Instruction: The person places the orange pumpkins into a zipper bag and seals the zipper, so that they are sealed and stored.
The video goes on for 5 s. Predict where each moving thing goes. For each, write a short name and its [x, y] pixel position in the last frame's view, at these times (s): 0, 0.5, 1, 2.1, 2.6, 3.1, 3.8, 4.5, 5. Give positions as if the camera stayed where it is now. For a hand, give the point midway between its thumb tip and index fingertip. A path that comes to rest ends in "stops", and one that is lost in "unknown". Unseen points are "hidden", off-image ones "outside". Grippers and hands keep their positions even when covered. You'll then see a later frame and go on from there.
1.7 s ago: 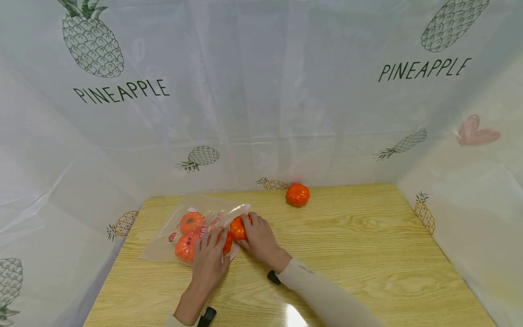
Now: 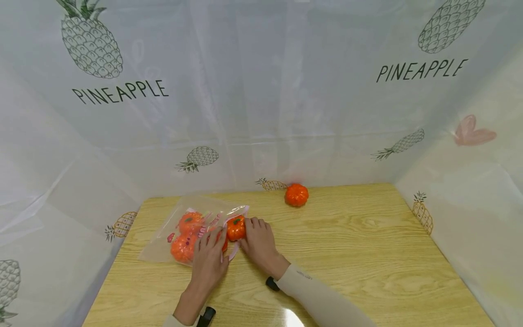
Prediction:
small orange pumpkin: [237, 228] [234, 227] [230, 226] [226, 220] stops
right hand: [241, 233] [237, 230] [239, 233] [241, 231] [272, 218] [296, 207] [302, 197] [298, 196] [294, 203]

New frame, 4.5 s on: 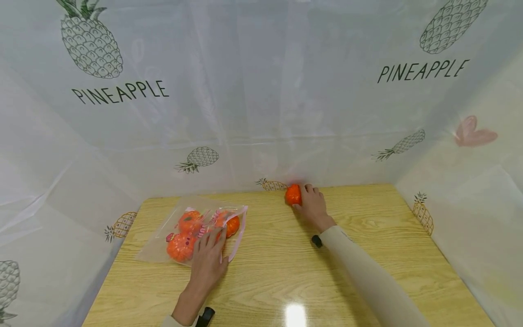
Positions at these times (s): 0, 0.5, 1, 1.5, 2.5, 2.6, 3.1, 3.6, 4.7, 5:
small orange pumpkin: [295, 195] [292, 202] [275, 217] [259, 231] [240, 234] [239, 234] [236, 231] [236, 231] [236, 227] [231, 225]
right hand: [299, 196] [295, 203] [277, 222] [260, 235] [242, 238] [240, 238] [235, 235] [238, 235] [240, 231] [237, 229]

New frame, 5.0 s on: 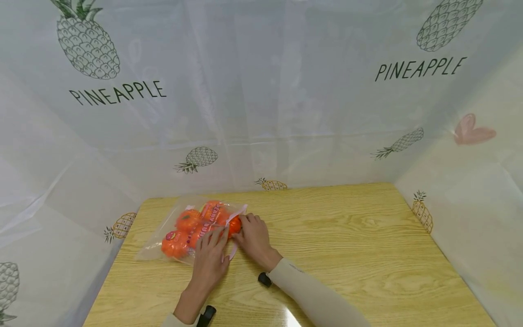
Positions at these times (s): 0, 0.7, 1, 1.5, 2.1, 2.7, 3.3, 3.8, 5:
left hand: [227, 245] [227, 245] [226, 244] [227, 245] [227, 245] [229, 245] [232, 252] [225, 261] [220, 269]
right hand: [236, 229] [235, 233] [234, 231] [231, 229] [233, 232] [241, 233] [249, 237] [250, 240] [233, 262]

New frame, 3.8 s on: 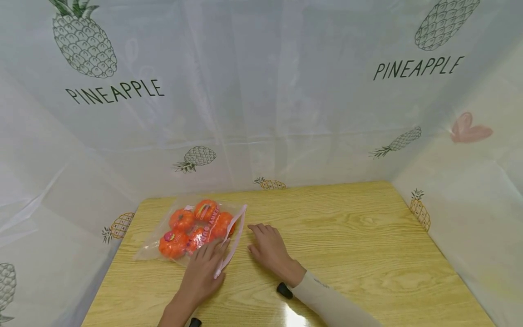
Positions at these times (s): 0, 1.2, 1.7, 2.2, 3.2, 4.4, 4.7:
left hand: [224, 261] [219, 268] [219, 269] [218, 268] [217, 267] stops
right hand: [249, 239] [232, 261] [227, 264] [220, 264] [219, 262] [222, 253] [222, 254]

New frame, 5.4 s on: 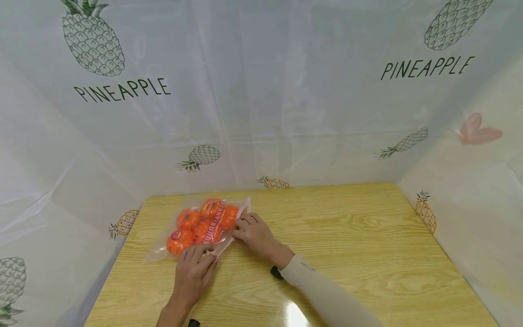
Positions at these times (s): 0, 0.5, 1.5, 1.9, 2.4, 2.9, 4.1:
right hand: [232, 240] [235, 238] [241, 225] [241, 220] [247, 212] [252, 204] [259, 202]

